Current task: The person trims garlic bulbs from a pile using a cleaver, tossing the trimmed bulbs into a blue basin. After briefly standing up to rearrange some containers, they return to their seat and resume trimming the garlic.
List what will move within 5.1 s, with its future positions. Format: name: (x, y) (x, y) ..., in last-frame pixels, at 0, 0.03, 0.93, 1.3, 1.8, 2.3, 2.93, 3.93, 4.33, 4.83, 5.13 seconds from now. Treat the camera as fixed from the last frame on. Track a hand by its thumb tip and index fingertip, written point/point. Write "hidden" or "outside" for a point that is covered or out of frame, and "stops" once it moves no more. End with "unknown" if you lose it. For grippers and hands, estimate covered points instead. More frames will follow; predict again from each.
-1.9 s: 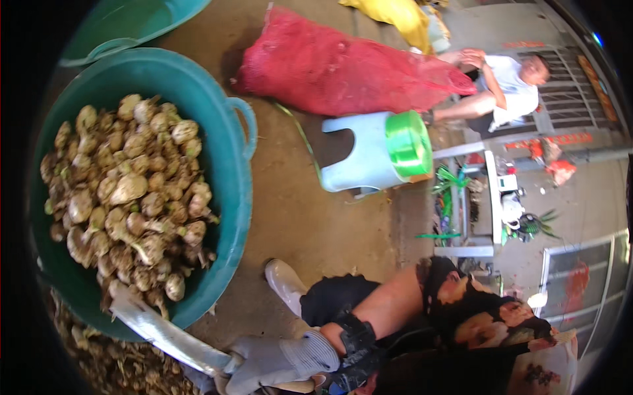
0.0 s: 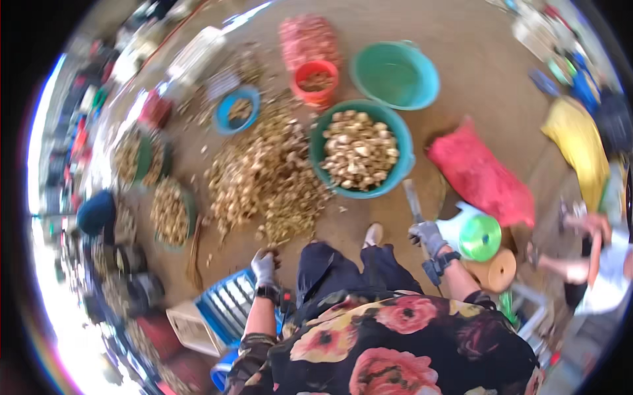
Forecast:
steel cleaver: (413, 204) (406, 199) (289, 62) (317, 26) (341, 58) hidden hidden (133, 228) (162, 215) (191, 145) (192, 143)
left hand: (267, 259)/(266, 258) (268, 255)/(269, 253) (214, 257)/(214, 254) (199, 239)/(201, 240) (167, 198)/(169, 201) (173, 121)/(174, 123) (187, 109)/(188, 107) (170, 96)/(172, 96) (188, 89)/(191, 89) (209, 67)/(212, 69) (197, 43)/(197, 48)
right hand: (404, 233)/(404, 236) (403, 223)/(403, 226) (267, 106)/(267, 95) (297, 46)/(293, 42) (320, 82)/(321, 82) (250, 105)/(256, 104) (130, 168)/(147, 167) (136, 212)/(138, 212) (143, 207)/(143, 208) (176, 143)/(175, 145) (167, 128)/(170, 130)

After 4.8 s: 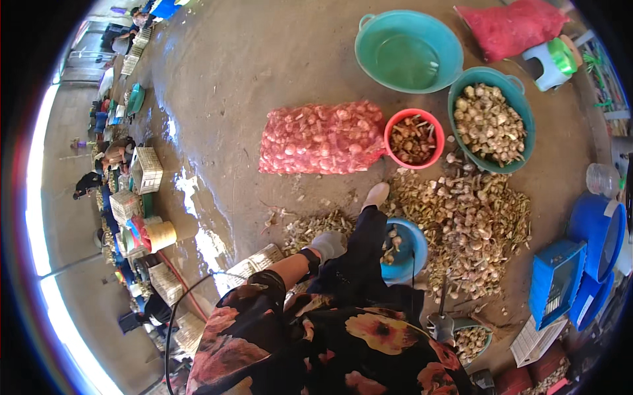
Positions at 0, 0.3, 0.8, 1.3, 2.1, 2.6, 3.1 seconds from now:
steel cleaver: (442, 296) (437, 295) (427, 292) (440, 247) (458, 271) (438, 299) (447, 285)
left hand: (345, 251)/(343, 247) (303, 266)/(309, 267) (336, 227)/(332, 229) (408, 231)/(403, 229) (407, 211)/(406, 207) (409, 231)/(408, 219) (443, 225)/(449, 219)
right hand: (432, 316)/(432, 318) (412, 329)/(414, 324) (415, 312)/(414, 310) (446, 262)/(446, 258) (458, 284)/(460, 283) (433, 312)/(438, 312) (434, 297)/(438, 298)

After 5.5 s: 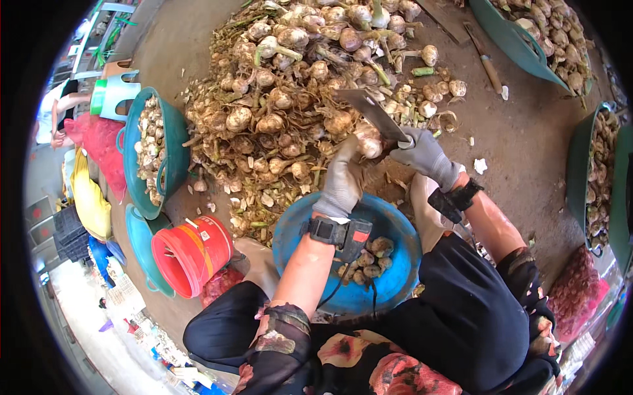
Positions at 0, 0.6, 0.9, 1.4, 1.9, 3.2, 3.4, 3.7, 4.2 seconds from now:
steel cleaver: (376, 116) (399, 126) (405, 134) (398, 143) (348, 166) (342, 146) (401, 135) (329, 181) (408, 137)
garlic bulb: (368, 144) (382, 235) stops
garlic bulb: (338, 123) (338, 119) (347, 153) (334, 158) (346, 176) (387, 250) stops
garlic bulb: hidden hidden hidden hidden hidden (337, 184) (322, 168) (327, 159) (344, 202)
left hand: (352, 137)/(370, 134) (350, 120)/(324, 120) (348, 140)/(352, 139) (331, 150)/(338, 147) (327, 161)/(340, 156) (330, 170)/(340, 168) (311, 150)/(328, 153) (319, 166)/(327, 161) (344, 189)/(348, 177)
right hand: (393, 156)/(389, 141) (415, 158)/(417, 154) (421, 154)/(419, 148) (417, 161)/(415, 154) (383, 169)/(379, 157) (379, 163)/(376, 157) (420, 165)/(422, 160) (370, 177)/(366, 167) (414, 159)/(414, 154)

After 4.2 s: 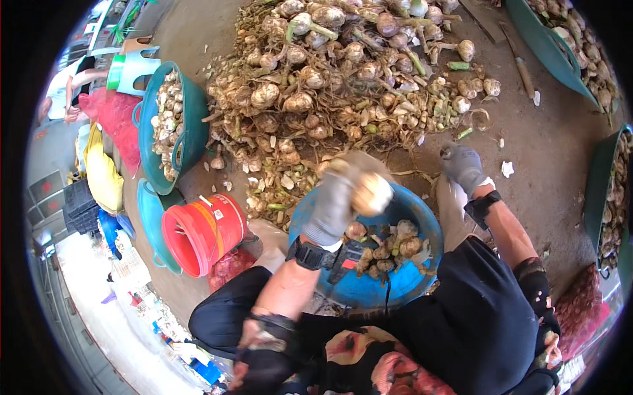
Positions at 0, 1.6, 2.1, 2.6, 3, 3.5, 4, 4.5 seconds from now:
steel cleaver: (435, 133) (359, 162) (442, 131) (438, 127) (384, 122) (419, 139) (378, 152) (435, 120)
garlic bulb: (298, 103) (359, 142) (416, 238) (406, 228) stops
garlic bulb: hidden hidden hidden hidden (387, 166) (369, 139) (369, 163) (410, 266)
left hand: (373, 181)/(376, 169) (365, 151)/(371, 143) (403, 167)/(396, 159) (360, 121)/(341, 101) (392, 148)/(399, 147) (354, 133)/(368, 131) (356, 146)/(369, 141) (386, 118)/(371, 105)
right hand: (440, 156)/(440, 151) (400, 169)/(396, 155) (453, 155)/(455, 149) (448, 157)/(450, 153) (420, 145)/(419, 135) (447, 157)/(446, 152) (420, 161)/(416, 151) (446, 153)/(449, 150)

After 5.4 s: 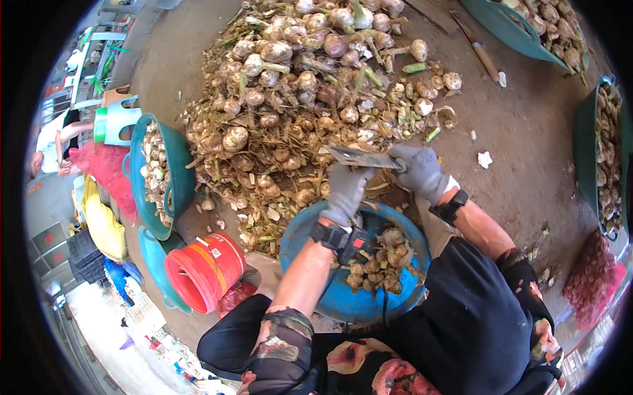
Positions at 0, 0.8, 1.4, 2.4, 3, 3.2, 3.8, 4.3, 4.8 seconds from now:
steel cleaver: (362, 158) (387, 106) (416, 135) (398, 150) (397, 144) (390, 146) (391, 146) (387, 151) (340, 160)
garlic bulb: (351, 168) (381, 158) (382, 229) hidden hidden hidden hidden hidden hidden
garlic bulb: (349, 115) (348, 115) (348, 116) (328, 169) (378, 232) (394, 254) stops
garlic bulb: hidden hidden hidden hidden hidden hidden (284, 192) (304, 184) (335, 173)
left hand: (372, 170)/(371, 162) (363, 151)/(373, 140) (358, 116)/(346, 113) (311, 159)/(325, 159) (359, 209)/(372, 208) (279, 190)/(263, 191) (264, 197)/(256, 191) (281, 181)/(270, 174) (347, 172)/(350, 170)
right hand: (394, 166)/(390, 157) (386, 151)/(380, 149) (433, 166)/(435, 164) (414, 165)/(413, 160) (416, 167)/(417, 160) (410, 166)/(411, 158) (410, 169)/(413, 157) (408, 176)/(409, 163) (373, 171)/(372, 162)

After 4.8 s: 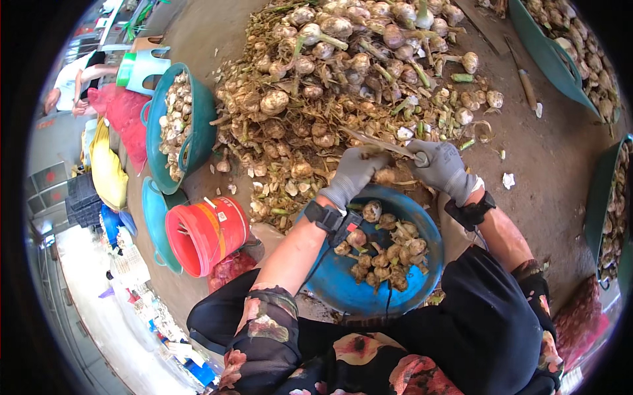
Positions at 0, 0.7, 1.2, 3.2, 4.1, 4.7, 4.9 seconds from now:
steel cleaver: (381, 144) (374, 164) (449, 144) (377, 170) (443, 142) (380, 143) (386, 144)
garlic bulb: (374, 155) (372, 148) (397, 225) hidden hidden hidden hidden
large garlic bulb: (274, 102) (274, 102) (274, 102) (377, 149) (383, 228) stops
garlic bulb: hidden hidden hidden hidden (307, 66) (380, 129) (381, 153)
left hand: (387, 156)/(388, 156) (358, 153)/(373, 146) (409, 218)/(410, 193) (382, 158)/(389, 153) (311, 76)/(292, 62) (377, 152)/(378, 144) (391, 155)/(390, 146)
right hand: (411, 162)/(411, 154) (413, 172)/(412, 162) (458, 165)/(462, 159) (415, 175)/(413, 166) (453, 168)/(456, 166) (422, 159)/(420, 148) (422, 158)/(420, 149)

